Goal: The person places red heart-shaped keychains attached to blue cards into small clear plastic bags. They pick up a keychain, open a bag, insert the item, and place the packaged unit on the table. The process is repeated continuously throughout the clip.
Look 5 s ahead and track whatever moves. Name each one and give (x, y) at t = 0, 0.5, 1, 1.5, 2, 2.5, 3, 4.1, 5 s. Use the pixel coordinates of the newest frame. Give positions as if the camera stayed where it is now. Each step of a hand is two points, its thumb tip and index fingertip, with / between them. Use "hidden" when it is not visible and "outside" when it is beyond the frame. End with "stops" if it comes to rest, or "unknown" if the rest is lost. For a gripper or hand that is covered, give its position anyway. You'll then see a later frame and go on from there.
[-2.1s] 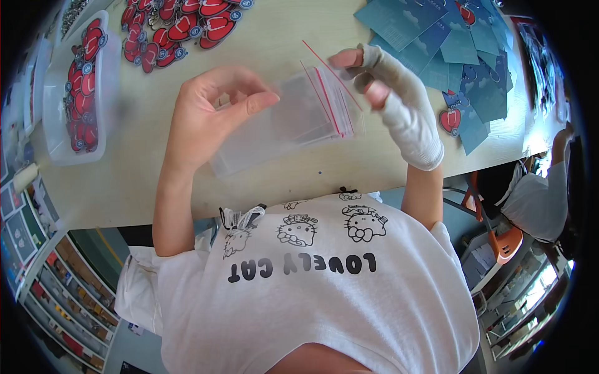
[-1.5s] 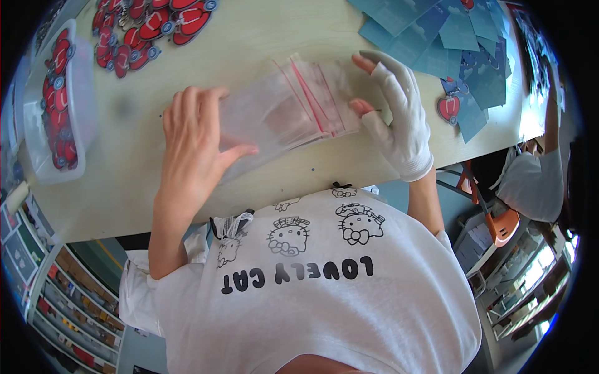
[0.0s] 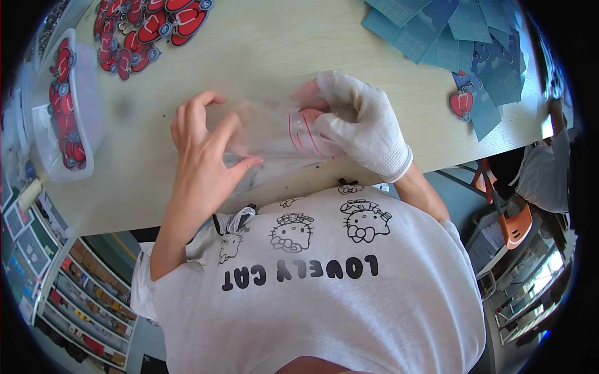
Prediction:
stack of clear zip bags: (276, 138) (204, 135) (248, 123) (247, 124) (252, 117) stops
clear zip bag: (285, 117) (340, 13) (329, 9) (338, 13) (348, 5) outside hidden hidden hidden
blue card with red heart keychain: hidden hidden hidden hidden hidden hidden hidden (431, 2) outside
left hand: (242, 155)/(233, 130) (173, 153)/(175, 189) (258, 144)/(273, 123) (250, 220)/(257, 208) (254, 135)/(261, 126) (289, 147)/(262, 100) (279, 112)/(264, 75) outside outside
right hand: (320, 115)/(304, 96) (414, 33)/(412, 7) (400, 26)/(395, 3) (407, 27)/(404, 5) (416, 25)/(416, 2) unknown

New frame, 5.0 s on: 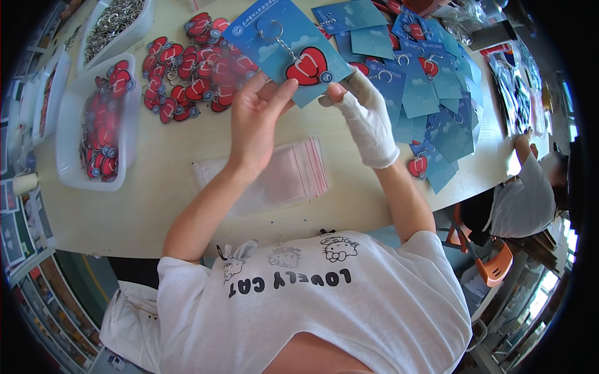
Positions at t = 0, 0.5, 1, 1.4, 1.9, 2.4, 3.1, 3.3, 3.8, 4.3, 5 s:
blue card with red heart keychain: (285, 49) (342, 68) (338, 78) (320, 77) (314, 99) (301, 132) (273, 155) (277, 141) (494, 90) (442, 44) (472, 86)
clear zip bag: hidden hidden (258, 165) (249, 155) (257, 152) (275, 152) (273, 155) (286, 136) (494, 90) (442, 44) (472, 86)
left hand: (294, 80)/(295, 63) (268, 178)/(259, 149) (255, 160)/(244, 153) (230, 145)/(232, 145) (245, 145)/(245, 143) (272, 140)/(271, 138) (293, 127)/(290, 116) (296, 111)/(294, 97) (336, 86)/(335, 54) (350, 115)/(362, 54) (317, 110)/(324, 64)
right hand: (328, 91)/(329, 69) (364, 62)/(358, 59) (358, 65)/(353, 64) (371, 67)/(360, 48) (369, 81)/(358, 64) (341, 113)/(327, 87) (324, 133)/(318, 128) (347, 106)/(333, 90) (504, 114)/(499, 108) (458, 53)/(454, 51) (480, 106)/(475, 115)

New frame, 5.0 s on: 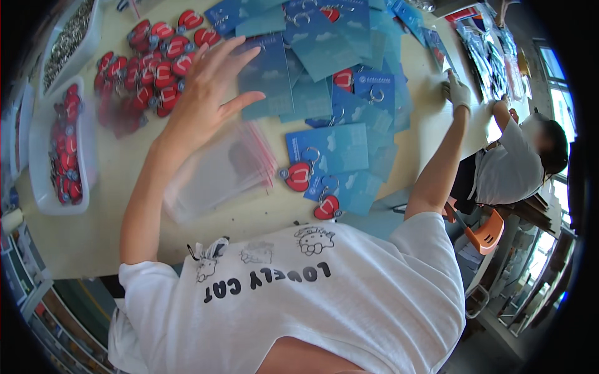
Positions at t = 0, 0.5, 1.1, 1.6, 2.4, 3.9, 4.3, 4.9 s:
blue card with red heart keychain: (437, 51) (412, 48) stops
clear zip bag: (437, 51) (414, 52) stops
blue card with red heart keychain: (326, 151) (310, 151) (266, 63) (215, 71) (193, 89) (277, 100) (291, 112) (227, 147)
clear zip bag: hidden hidden hidden hidden hidden (195, 162) (203, 165) (230, 145)
left hand: (257, 99)/(256, 49) (226, 170)/(209, 134) (228, 94)/(249, 84) (225, 103)/(222, 89) (224, 114)/(207, 99) (205, 154)/(203, 154) (217, 146)/(215, 148) (233, 136)/(230, 128)
right hand: (448, 71)/(444, 80) (335, 165)/(332, 129) (309, 69)/(300, 44) (254, 117)/(274, 45) (268, 117)/(256, 89) (323, 83)/(316, 55) (338, 83)/(314, 60) (287, 111)/(272, 107)

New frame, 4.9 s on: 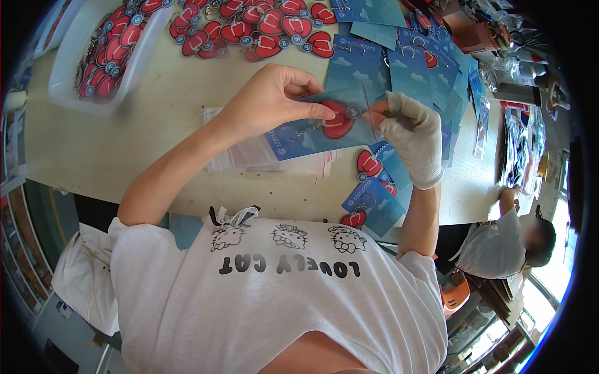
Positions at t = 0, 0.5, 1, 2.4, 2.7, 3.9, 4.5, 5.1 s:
blue card with red heart keychain: (320, 123) (352, 135) (480, 122) stops
clear zip bag: (320, 123) (352, 135) (480, 126) stops
blue card with red heart keychain: (410, 67) (410, 67) (410, 67) (376, 47) (366, 36) (395, 69) (381, 93) (382, 100)
clear zip bag: hidden hidden hidden hidden hidden hidden (279, 130) (290, 118)
left hand: (328, 117)/(326, 109) (366, 126)/(374, 94) (297, 129)/(298, 93) (389, 68)/(383, 54) (387, 70)/(382, 54) (288, 123)/(283, 89) (259, 119)/(255, 109) (289, 110)/(282, 110)
right hand: (382, 122)/(371, 112) (411, 143)/(408, 125) (484, 144)/(491, 152) (388, 110)/(417, 84) (381, 99)/(419, 84) (421, 104)/(413, 94) (405, 118)/(401, 110) (419, 115)/(409, 99)

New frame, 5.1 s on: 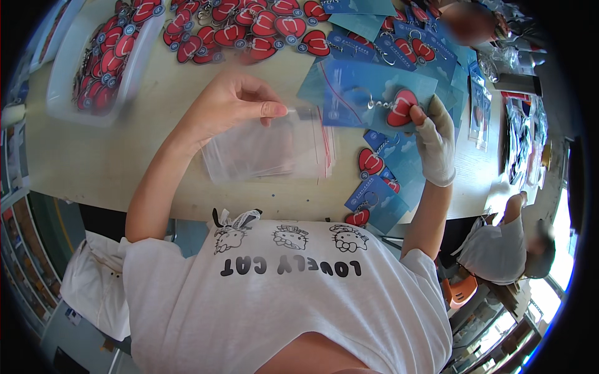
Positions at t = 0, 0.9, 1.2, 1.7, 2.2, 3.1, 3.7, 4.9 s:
blue card with red heart keychain: (379, 96) (349, 114) (325, 113) (313, 138) (311, 138) (480, 110) stops
clear zip bag: (285, 122) (301, 134) (323, 114) (317, 136) (316, 136) (480, 115) stops
blue card with red heart keychain: (332, 58) (332, 58) (332, 58) (332, 58) (332, 58) (338, 74) (344, 71) (380, 31)
left hand: (285, 112)/(278, 113) (309, 123)/(309, 117) (318, 114)/(318, 106) (341, 122)/(336, 111) (351, 123)/(339, 112) (321, 69)/(352, 29) (339, 70)/(358, 36) (351, 40)/(356, 31)
right hand: (417, 110)/(407, 94) (385, 120)/(377, 100) (390, 119)/(387, 96) (385, 139)/(379, 132) (383, 138)/(377, 118) (461, 127)/(459, 118) (347, 109)/(346, 116) (388, 95)/(384, 95)

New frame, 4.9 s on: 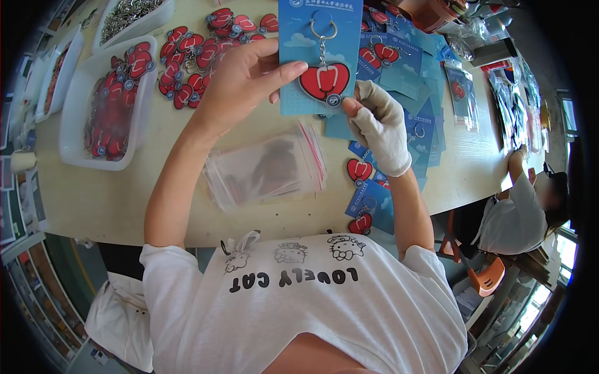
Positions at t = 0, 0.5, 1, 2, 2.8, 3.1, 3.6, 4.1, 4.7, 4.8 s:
blue card with red heart keychain: (318, 54) (352, 76) (357, 106) (307, 129) (318, 144) (467, 88) (456, 88) stops
clear zip bag: hidden hidden (266, 154) (279, 147) (318, 144) (469, 92) (459, 95) stops
blue card with red heart keychain: (336, 79) (336, 79) (336, 79) (336, 79) (336, 79) (336, 79) (344, 83) (396, 64) (325, 63) (365, 66)
left hand: (305, 66)/(310, 56) (285, 146)/(273, 115) (267, 141)/(263, 128) (295, 135)/(293, 128) (347, 127)/(344, 108) (327, 104)/(317, 68) (330, 107)/(327, 78) (330, 59)/(332, 45) (322, 56)/(317, 45) (336, 111)/(311, 96)
right hand: (355, 104)/(352, 104) (374, 109)/(370, 100) (391, 117)/(393, 101) (358, 120)/(348, 93) (365, 141)/(355, 124) (477, 122)/(475, 116) (360, 96)/(355, 95) (399, 85)/(390, 76) (355, 93)/(354, 78) (385, 94)/(381, 81)

